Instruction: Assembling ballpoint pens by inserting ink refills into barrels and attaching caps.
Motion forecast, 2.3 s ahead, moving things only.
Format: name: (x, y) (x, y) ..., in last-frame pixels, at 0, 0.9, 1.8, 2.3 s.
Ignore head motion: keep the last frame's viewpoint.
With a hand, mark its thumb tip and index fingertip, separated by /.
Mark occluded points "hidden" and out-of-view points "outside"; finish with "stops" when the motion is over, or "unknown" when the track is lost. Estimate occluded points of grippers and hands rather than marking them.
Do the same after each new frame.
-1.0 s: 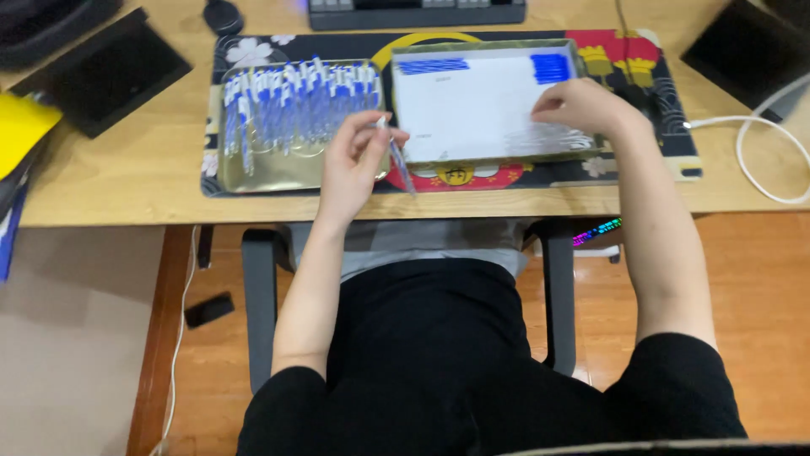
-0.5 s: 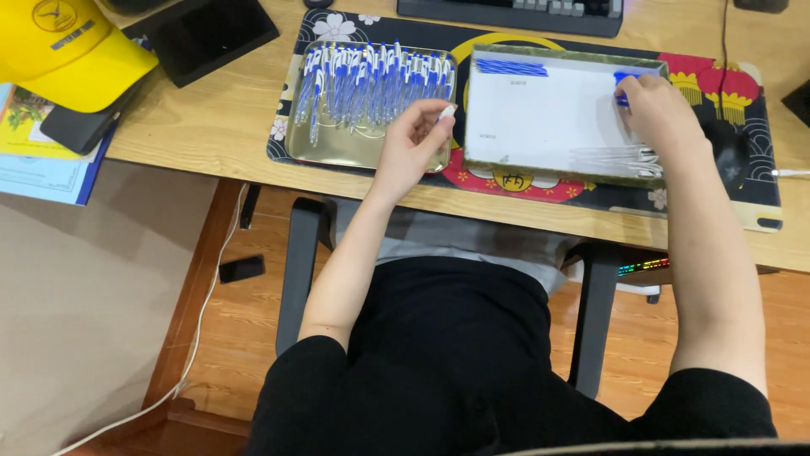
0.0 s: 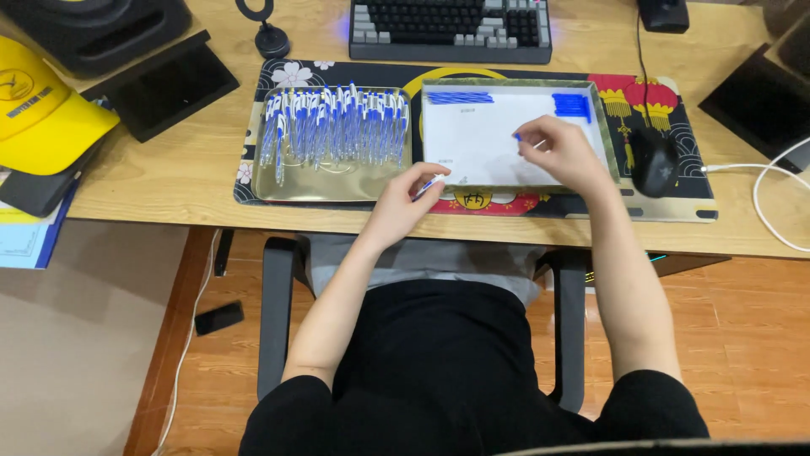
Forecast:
clear pen barrel with white clip end: (427, 189) (439, 203) (443, 189) (444, 180)
small blue pen cap: (518, 137) (477, 189) (474, 183) (476, 178)
left hand: (440, 187)/(447, 172) (457, 204)/(460, 192) (450, 196)/(457, 181) (429, 184)/(434, 176)
right hand: (521, 148)/(516, 131) (463, 194)/(456, 193) (456, 186)/(457, 178) (489, 168)/(463, 169)

